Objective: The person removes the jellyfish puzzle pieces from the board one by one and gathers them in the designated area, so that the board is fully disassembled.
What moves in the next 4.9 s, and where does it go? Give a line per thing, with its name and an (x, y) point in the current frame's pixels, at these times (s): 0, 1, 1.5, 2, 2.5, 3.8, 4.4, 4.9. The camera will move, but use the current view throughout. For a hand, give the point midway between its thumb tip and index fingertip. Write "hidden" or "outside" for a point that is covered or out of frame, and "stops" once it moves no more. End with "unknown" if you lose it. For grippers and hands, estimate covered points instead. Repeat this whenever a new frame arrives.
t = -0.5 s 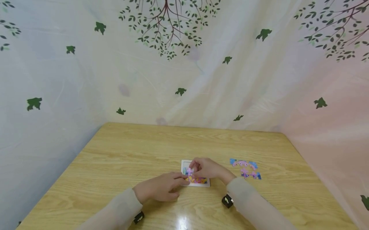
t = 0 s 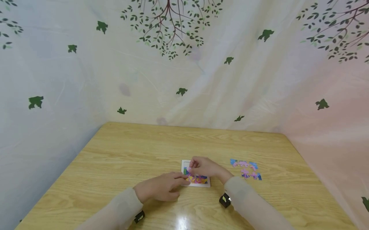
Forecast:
green and pink puzzle piece: (187, 171) (197, 168) (217, 170) (231, 171) (234, 172) stops
right hand: (190, 170) (198, 166) (217, 168) (232, 170) (235, 171) (235, 171) (216, 171) (204, 178)

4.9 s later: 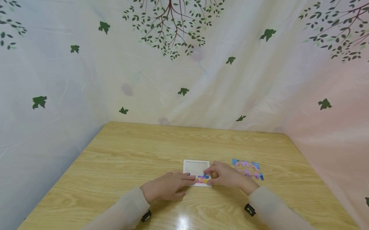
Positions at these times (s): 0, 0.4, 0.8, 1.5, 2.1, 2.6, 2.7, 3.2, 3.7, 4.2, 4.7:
blue, yellow and orange corner puzzle piece: (205, 180) (205, 180) (205, 179) (205, 178) (210, 178) (230, 181) (235, 182) (256, 187) (262, 187) stops
right hand: (206, 178) (205, 179) (206, 178) (206, 178) (211, 174) (232, 178) (236, 179) (257, 184) (262, 185) stops

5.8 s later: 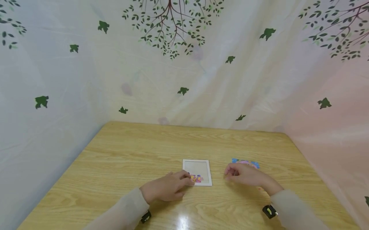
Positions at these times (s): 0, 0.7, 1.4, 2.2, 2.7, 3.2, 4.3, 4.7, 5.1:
pink and orange puzzle piece: (197, 179) (197, 179) (196, 179) (196, 178) (197, 177) (217, 175) (247, 183) stops
right hand: (226, 177) (199, 178) (197, 179) (197, 179) (199, 175) (217, 173) (248, 181) stops

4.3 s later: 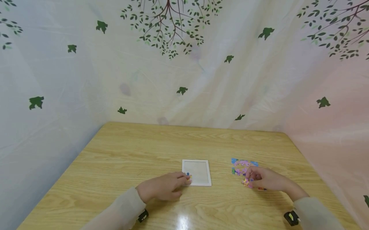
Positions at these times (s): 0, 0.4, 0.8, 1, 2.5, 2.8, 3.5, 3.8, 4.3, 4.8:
right hand: (248, 181) (247, 182) (247, 182) (247, 181) (196, 178) (192, 176) (192, 177) (191, 178) (191, 174) (195, 172)

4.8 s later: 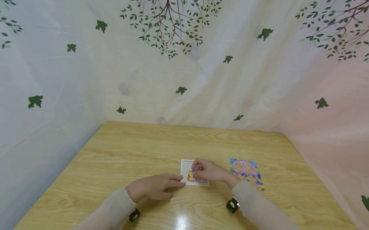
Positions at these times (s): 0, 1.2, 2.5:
yellow corner puzzle piece with blue tab: (191, 176) (232, 181) (235, 181)
right hand: (193, 172) (233, 176) (235, 176)

